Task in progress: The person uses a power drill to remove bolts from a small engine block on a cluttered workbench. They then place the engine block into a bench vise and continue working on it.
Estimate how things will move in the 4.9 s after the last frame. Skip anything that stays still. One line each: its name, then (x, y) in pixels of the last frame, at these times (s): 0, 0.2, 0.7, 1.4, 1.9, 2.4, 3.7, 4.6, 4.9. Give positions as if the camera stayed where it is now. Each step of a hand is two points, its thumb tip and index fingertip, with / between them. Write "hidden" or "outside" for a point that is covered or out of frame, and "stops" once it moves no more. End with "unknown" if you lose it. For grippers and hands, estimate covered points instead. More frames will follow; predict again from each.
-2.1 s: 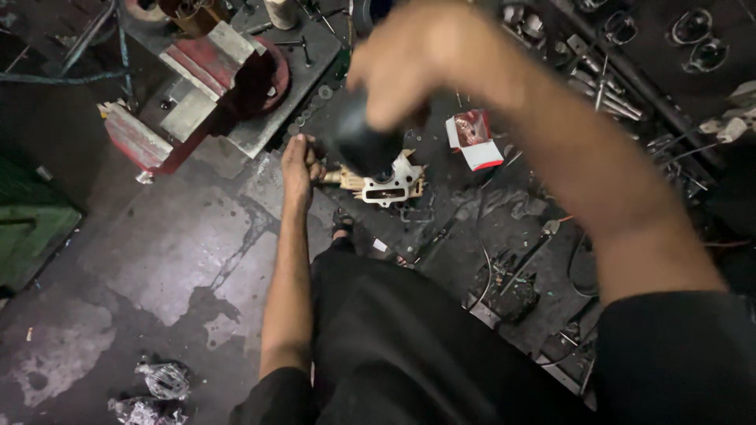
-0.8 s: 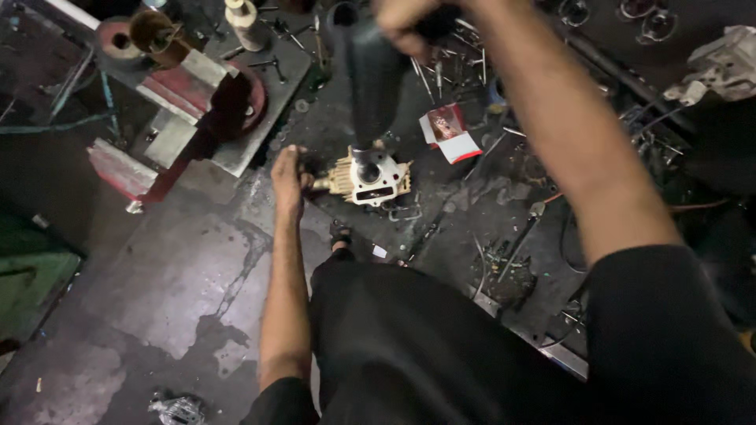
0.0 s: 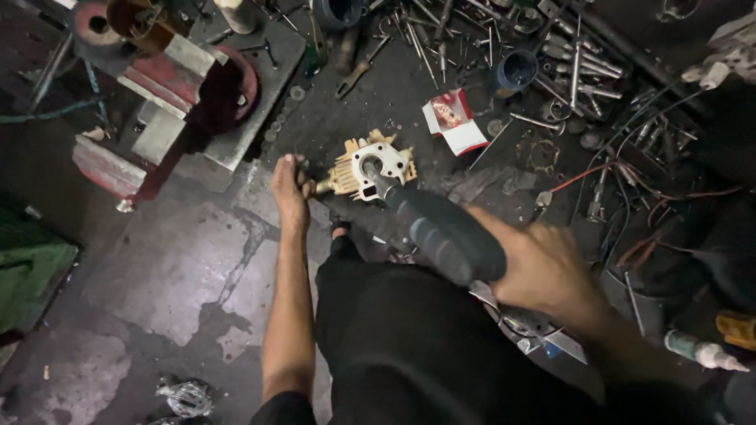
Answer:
dark grey corded power drill: (446, 234) (478, 236) (499, 239) (427, 202) (445, 191) (415, 203) (448, 230) (400, 226) (384, 251)
finned tan engine block with intake pipe: (371, 168) (369, 174) (357, 157) (317, 125) (317, 124) (317, 125) (327, 132) stops
left hand: (286, 158)/(301, 163) (310, 182)/(318, 185) (353, 194)/(319, 160) (315, 164)/(302, 131) (315, 165)/(304, 131) (317, 163)/(307, 129) (319, 170)/(311, 138) (323, 174)/(310, 138) (325, 173)/(313, 139)
right hand: (491, 278)/(469, 211) (509, 293)/(511, 244) (518, 302)/(524, 262) (458, 251)/(457, 214) (508, 202)/(478, 232) (447, 246)/(440, 184) (479, 285)/(476, 223) (444, 273)/(428, 206) (423, 297)/(400, 246)

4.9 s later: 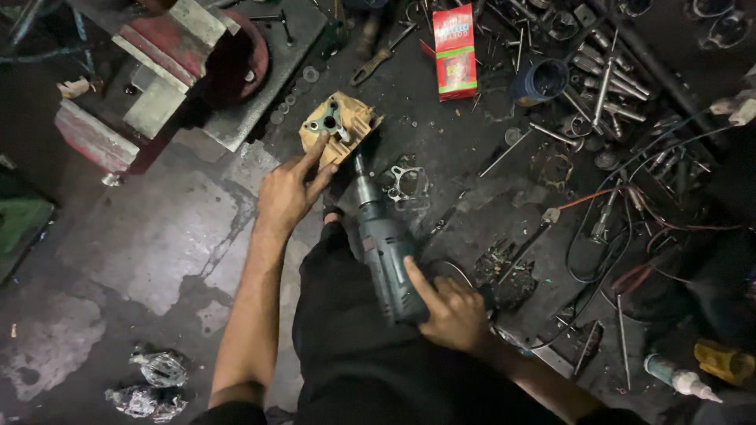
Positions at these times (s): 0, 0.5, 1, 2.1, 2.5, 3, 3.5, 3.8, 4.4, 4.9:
dark grey corded power drill: (389, 260) (396, 254) (464, 175) (411, 253) (437, 220) (404, 259) (425, 258) (492, 271) (476, 263) (439, 221)
finned tan engine block with intake pipe: (339, 128) (333, 127) (338, 125) (342, 134) (338, 129) (340, 130) (335, 133) (325, 133) (349, 118) (324, 135)
left hand: (334, 171)/(324, 132) (332, 170)/(321, 131) (326, 166)/(319, 130) (317, 169)/(319, 135) (327, 165)/(325, 131) (332, 164)/(327, 129) (318, 183)/(274, 138) (297, 192)/(280, 168) (384, 125)/(385, 100) (321, 100)/(329, 97)
right hand: (423, 310)/(408, 258) (435, 311)/(419, 240) (512, 226)/(512, 193) (438, 297)/(445, 241) (462, 265)/(491, 228) (440, 310)/(433, 235) (450, 315)/(458, 262) (500, 336)/(500, 303) (490, 330)/(499, 280) (466, 287)/(464, 235)

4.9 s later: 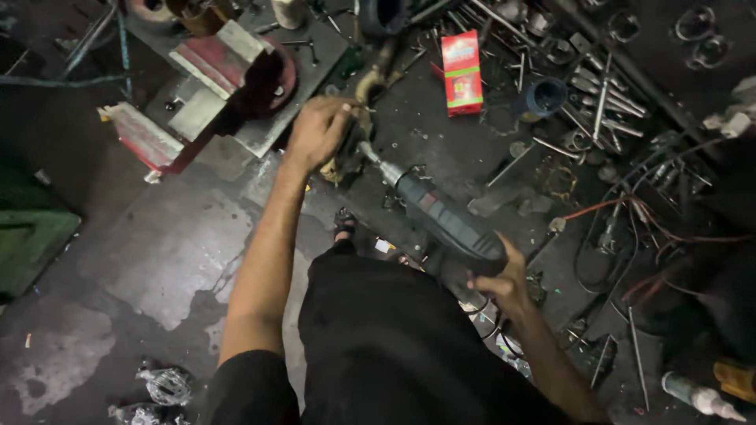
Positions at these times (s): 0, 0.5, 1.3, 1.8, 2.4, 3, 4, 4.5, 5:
dark grey corded power drill: (451, 222) (443, 214) (458, 193) (453, 205) (430, 226) (449, 226) (434, 240) (428, 232) (405, 244)
left hand: (347, 110)/(353, 109) (357, 114)/(360, 115) (357, 120)/(363, 117) (358, 132)/(366, 124) (360, 131)/(365, 127) (360, 128)/(364, 122) (361, 131)/(367, 125) (356, 130)/(359, 124) (356, 128)/(361, 122)
right hand: (478, 284)/(475, 236) (468, 256)/(463, 195) (503, 241)/(477, 188) (487, 259)/(475, 241) (459, 277)/(457, 227) (470, 283)/(464, 265) (457, 292)/(456, 239) (459, 283)/(450, 223) (440, 288)/(434, 226)

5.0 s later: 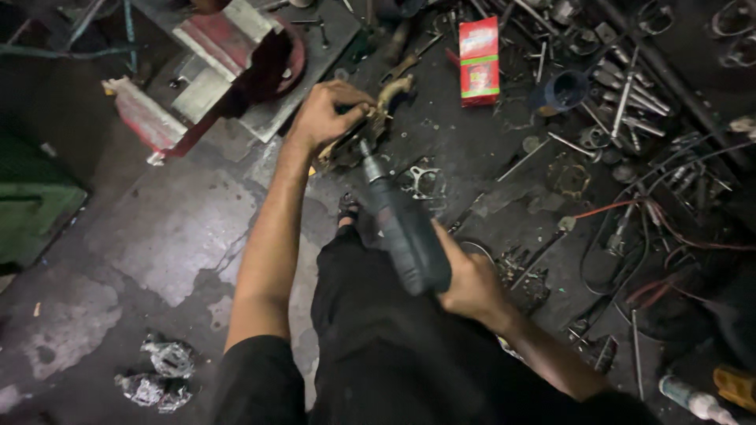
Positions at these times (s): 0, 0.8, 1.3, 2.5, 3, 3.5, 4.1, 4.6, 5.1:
dark grey corded power drill: (406, 234) (453, 214) (460, 204) (416, 231) (460, 184) (409, 235) (452, 211) (450, 204) (436, 219)
finned tan engine block with intake pipe: (353, 135) (351, 133) (352, 132) (347, 137) (347, 138) (352, 132) (353, 129) (356, 124) (350, 110)
left hand: (364, 110)/(370, 104) (365, 111)/(371, 103) (366, 113)/(374, 102) (365, 115)/(373, 107) (364, 115)/(372, 108) (361, 110)/(368, 103) (363, 103)/(368, 97) (365, 105)/(369, 101) (358, 87)/(360, 84)
right hand: (439, 281)/(438, 217) (482, 276)/(467, 244) (499, 266)/(489, 257) (449, 282)/(443, 211) (504, 235)/(487, 219) (431, 289)/(435, 222) (489, 271)/(470, 232) (492, 244)/(487, 205) (465, 281)/(464, 218)

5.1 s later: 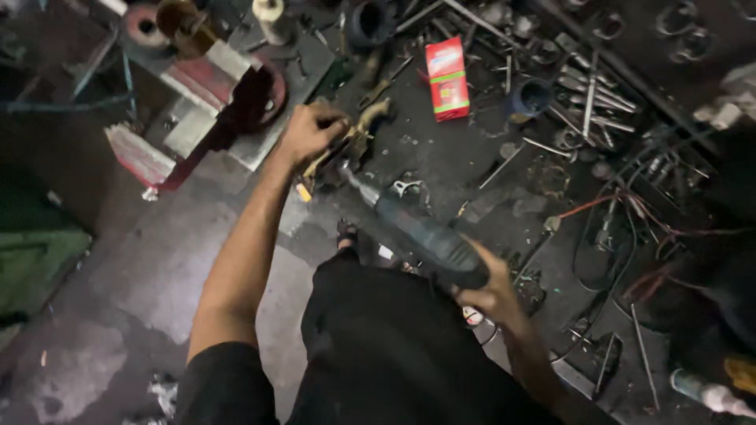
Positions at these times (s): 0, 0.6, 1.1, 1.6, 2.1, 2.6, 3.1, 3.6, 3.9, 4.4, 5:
dark grey corded power drill: (428, 238) (503, 267) (477, 232) (485, 163) (412, 195) (462, 240) (514, 290) (465, 286) (452, 281) (430, 305) (426, 298)
finned tan engine block with intake pipe: (338, 146) (329, 146) (354, 159) (357, 159) (358, 158) (362, 163) (383, 193) (368, 172) stops
left hand: (342, 126)/(344, 122) (377, 105)/(363, 94) (342, 147)/(337, 132) (345, 150)/(351, 138) (343, 152)/(351, 138) (342, 150)/(352, 143) (376, 142)/(343, 126) (375, 126)/(358, 123) (380, 131)/(360, 130) (382, 136)/(369, 127) (392, 138)/(384, 124)
right hand: (462, 296)/(454, 234) (524, 337)/(522, 290) (517, 296)/(502, 253) (545, 191)/(538, 149) (477, 228)/(420, 159) (490, 306)/(487, 235) (524, 357)/(538, 305) (499, 343)/(495, 281) (475, 335)/(474, 279) (440, 349)/(459, 301) (451, 347)/(448, 272)

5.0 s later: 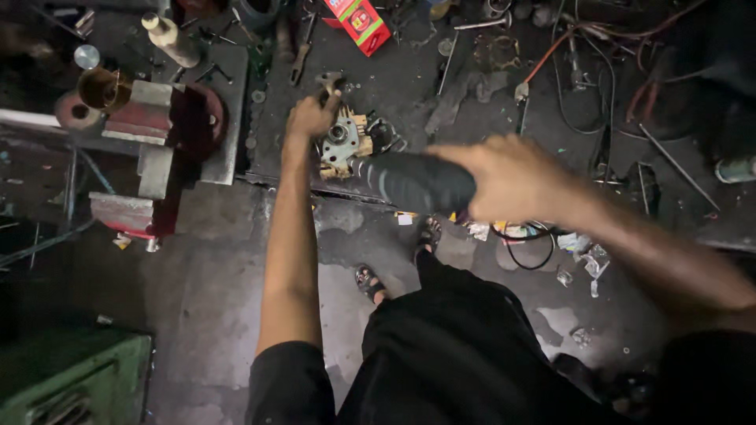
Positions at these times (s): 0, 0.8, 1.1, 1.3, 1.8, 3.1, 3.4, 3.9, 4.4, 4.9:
dark grey corded power drill: (416, 183) (434, 250) (456, 265) (460, 243) (421, 239) (401, 246) (403, 241) (443, 202) (453, 145) (428, 230)
right hand: (460, 210)/(423, 151) (473, 304)/(467, 250) (491, 322)/(488, 260) (488, 304)/(490, 245) (440, 287)/(452, 240) (418, 282)/(428, 234) (421, 277)/(430, 229) (472, 251)/(461, 229) (511, 187)/(504, 153) (443, 280)/(456, 236)

